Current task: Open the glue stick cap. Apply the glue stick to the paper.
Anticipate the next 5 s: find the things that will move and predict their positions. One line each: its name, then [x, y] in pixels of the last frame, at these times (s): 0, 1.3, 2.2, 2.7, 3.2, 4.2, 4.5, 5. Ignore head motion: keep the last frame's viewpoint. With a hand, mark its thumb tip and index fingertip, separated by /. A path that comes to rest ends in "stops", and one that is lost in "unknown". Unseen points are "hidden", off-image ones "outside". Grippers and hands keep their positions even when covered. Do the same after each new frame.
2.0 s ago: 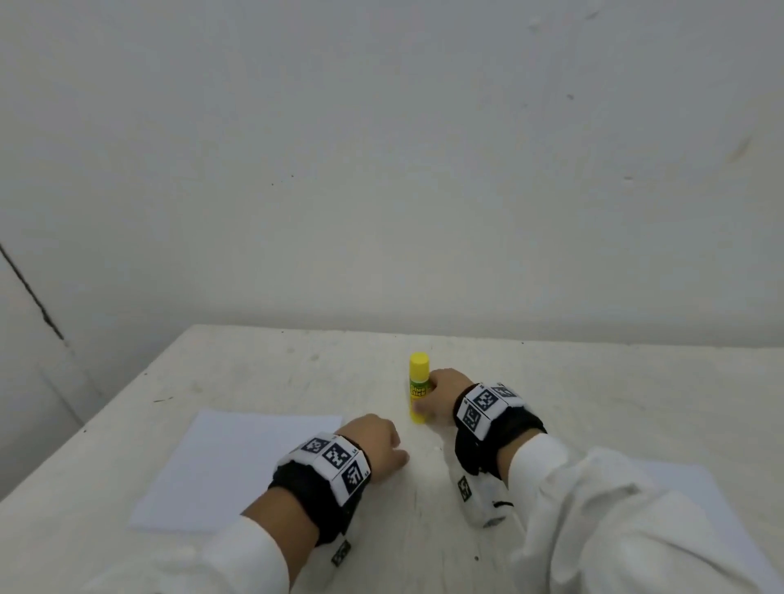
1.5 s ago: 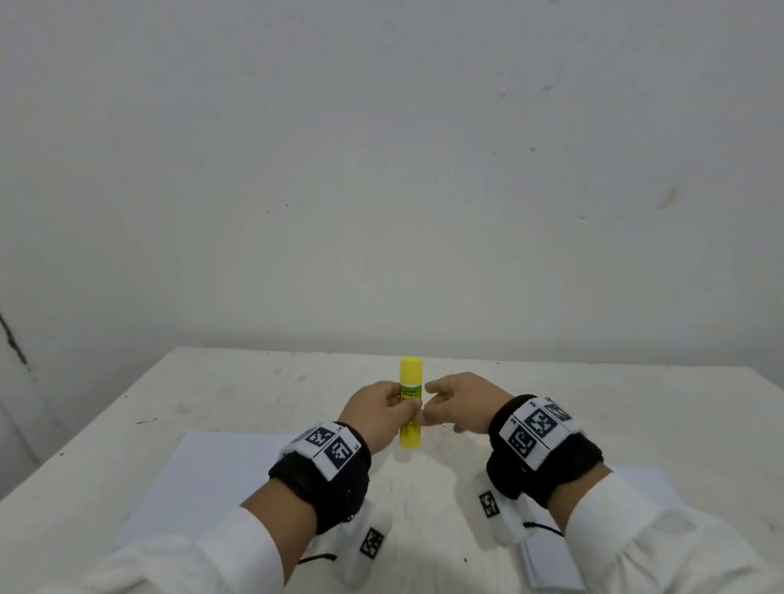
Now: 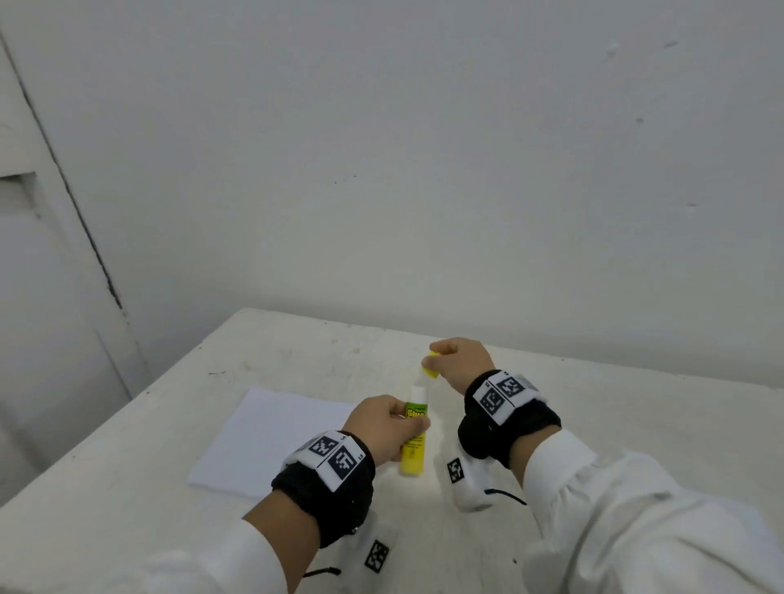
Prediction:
yellow glue stick: [414, 434] [462, 366] [468, 367] [491, 385] [487, 390] stops
yellow glue stick cap: [431, 364] hidden hidden hidden hidden [412, 396] stops
white paper sheet: [772, 554] [772, 554] [772, 554] [772, 554] [772, 554] [765, 580] outside [729, 552]
left hand: [427, 416]/[416, 417] [459, 354]/[459, 356] [470, 357]/[467, 354] [505, 388]/[491, 376] [504, 411]/[472, 401] [604, 511]/[595, 514] [654, 511]/[615, 507] [619, 526]/[614, 524]
right hand: [423, 359]/[428, 348] [489, 372]/[466, 404] [495, 379]/[473, 413] [608, 583]/[595, 511] outside/[589, 527] [669, 546]/[678, 547] [685, 550]/[690, 548] outside/[727, 563]

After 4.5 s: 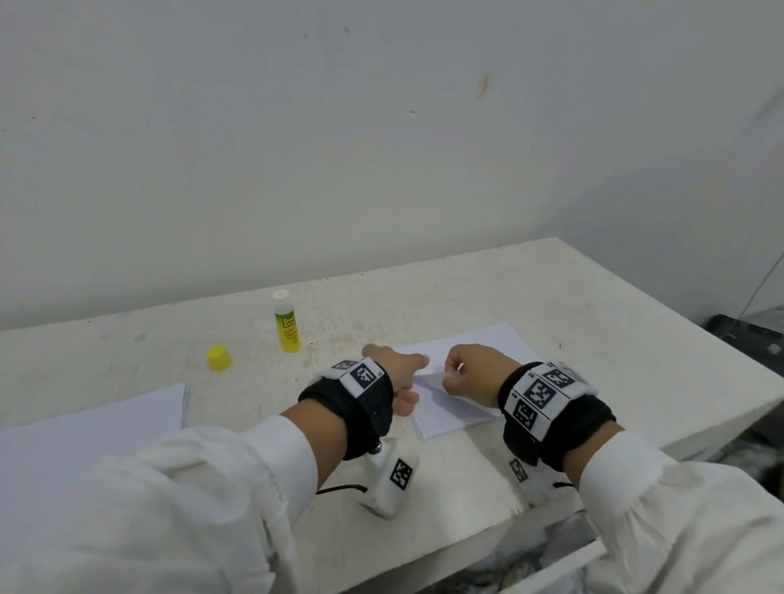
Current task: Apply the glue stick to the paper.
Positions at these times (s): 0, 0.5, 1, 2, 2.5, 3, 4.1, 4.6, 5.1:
yellow glue stick: [285, 322] [285, 322] [285, 322] [284, 322] [236, 355] [224, 385] [192, 420] [181, 493] [349, 441]
white paper sheet: [472, 361] [454, 361] [359, 421] [276, 457] stops
left hand: [425, 359]/[405, 370] [407, 382]/[403, 382] [279, 434]/[285, 410] [231, 463]/[225, 428] [221, 483]/[224, 434] [217, 501]/[223, 435] [199, 528]/[215, 417] [202, 529]/[217, 416] [206, 534]/[215, 420]
right hand: [446, 375]/[449, 373] [464, 403]/[478, 372] [489, 392]/[486, 383] [273, 323]/[296, 312] [232, 353]/[256, 359] [213, 383]/[246, 386] [185, 414]/[216, 414] [181, 486]/[212, 479] [340, 438]/[371, 437]

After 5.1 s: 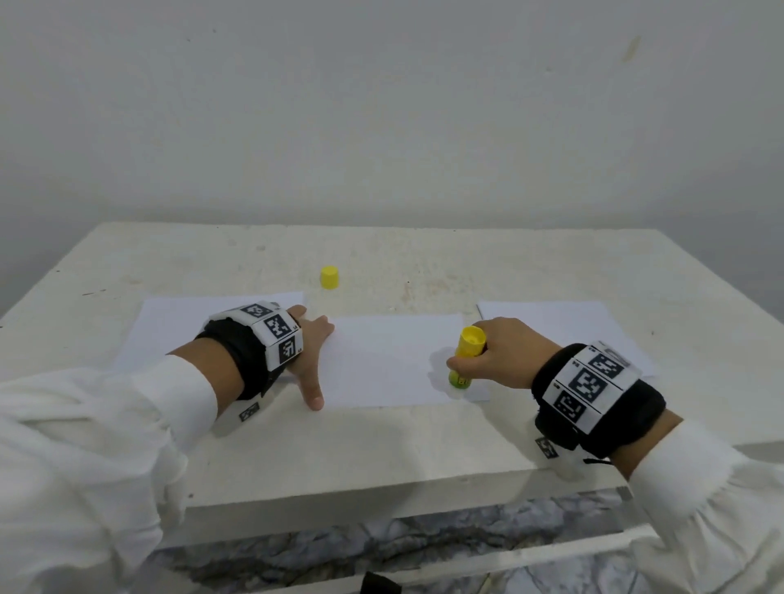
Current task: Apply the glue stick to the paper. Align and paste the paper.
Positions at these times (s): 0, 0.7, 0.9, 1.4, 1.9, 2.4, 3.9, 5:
yellow glue stick: [466, 360] [460, 295] [466, 306] [505, 311] [490, 258] [485, 262] stops
white paper sheet: [190, 328] [190, 328] [190, 328] [190, 328] [190, 328] [190, 328] [190, 328] [214, 325]
left hand: [324, 411]/[326, 327] [452, 379]/[435, 337] [452, 381]/[428, 344] [455, 388]/[427, 337] [417, 359]/[425, 327] [426, 368]/[425, 326] [356, 372]/[362, 339] [173, 370]/[148, 316]
right hand: [448, 359]/[479, 363] [445, 293]/[472, 297] [447, 304]/[473, 307] [495, 321]/[496, 320] [479, 270]/[489, 265] [477, 288]/[494, 276] [390, 333]/[380, 291] [255, 341]/[263, 328]

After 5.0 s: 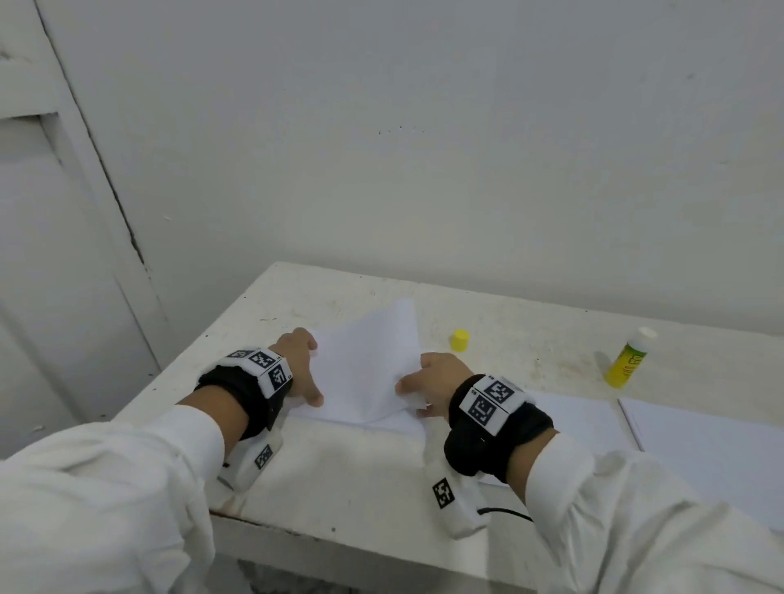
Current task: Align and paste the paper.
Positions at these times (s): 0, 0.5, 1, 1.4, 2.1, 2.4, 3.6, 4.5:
white paper sheet: [359, 367] [475, 362] [577, 448] [583, 451] [587, 454] [591, 456] [619, 462] [629, 470]
left hand: [322, 401]/[308, 348] [397, 372]/[404, 350] [484, 459]/[493, 441] [483, 453]/[487, 443] [482, 461]/[484, 445] [481, 461]/[482, 445] [478, 462]/[487, 448] [479, 462]/[480, 416]
right hand: [396, 392]/[401, 379] [529, 394]/[532, 390] [627, 478]/[634, 465] [627, 484]/[634, 475] [630, 485]/[634, 475] [623, 477]/[638, 466] [624, 475]/[641, 464] [633, 478]/[641, 449]

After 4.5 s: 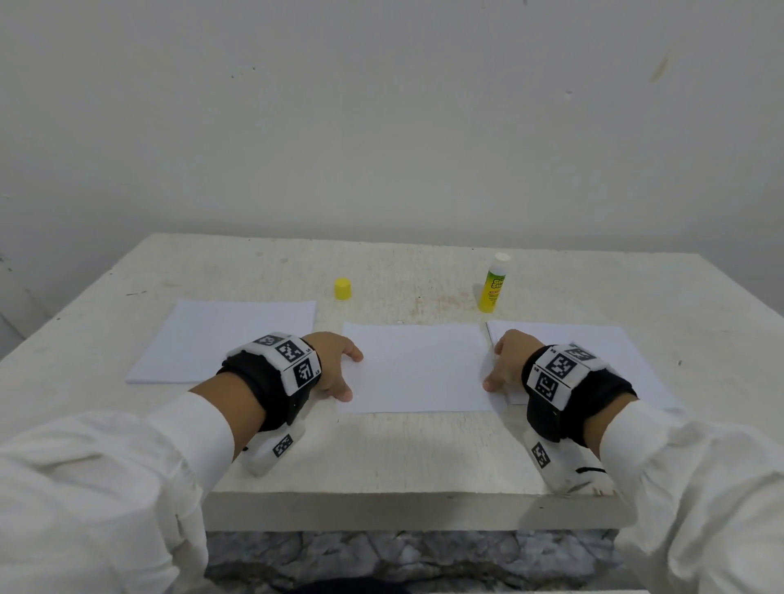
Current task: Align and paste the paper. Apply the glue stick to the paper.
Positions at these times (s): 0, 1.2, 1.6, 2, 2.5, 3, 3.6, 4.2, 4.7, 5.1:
yellow glue stick cap: [343, 288] [343, 288] [343, 288] [343, 288] [343, 288] [343, 288] [343, 288] [346, 255] hidden hidden
white paper sheet: [414, 367] [422, 343] [422, 343] [422, 343] [422, 343] [428, 356] [405, 302] [386, 288] stops
left hand: [350, 396]/[357, 355] [453, 411]/[450, 332] [351, 407]/[353, 323] [348, 409]/[351, 329] [357, 404]/[345, 343] [351, 372]/[362, 338] [344, 327]/[349, 325] [337, 276]/[336, 277] [352, 264]/[335, 256] [338, 255]/[339, 248]
right hand: [488, 387]/[499, 362] [450, 404]/[448, 333] [455, 397]/[411, 343] [382, 415]/[358, 347] [486, 405]/[453, 328] [484, 406]/[449, 339] [421, 358]/[423, 321] [397, 329]/[403, 306] [393, 324]/[402, 303] [397, 319]/[400, 299]

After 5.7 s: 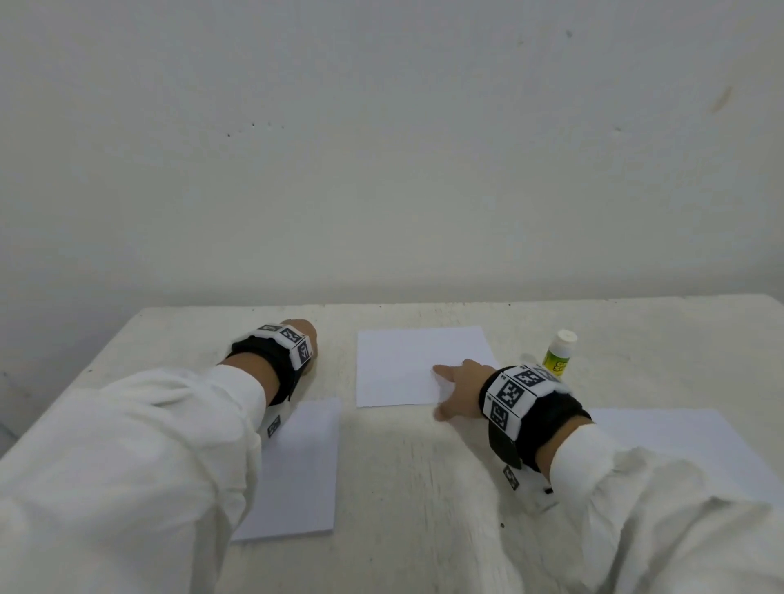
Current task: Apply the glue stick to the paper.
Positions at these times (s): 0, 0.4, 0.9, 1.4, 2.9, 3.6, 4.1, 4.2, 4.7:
yellow glue stick: [557, 359] [557, 359] [557, 359] [557, 359] [556, 361] [468, 381] [371, 421] [389, 420] [523, 412]
white paper sheet: [668, 451] [668, 451] [668, 451] [665, 474] [520, 552] outside stops
left hand: [302, 353]/[307, 353] [374, 361]/[355, 356] [617, 471]/[559, 446] [622, 475]/[571, 446] [403, 515]/[394, 449] [395, 554]/[386, 474] [395, 572]/[386, 482] [392, 579]/[386, 482] outside/[374, 476]
right hand: [434, 414]/[440, 371] [546, 451]/[550, 423] [684, 512]/[709, 477] [685, 514]/[732, 503] [547, 396]/[552, 393] [468, 388]/[476, 387] [357, 418]/[379, 413] [376, 418]/[396, 410] [516, 411]/[538, 414]

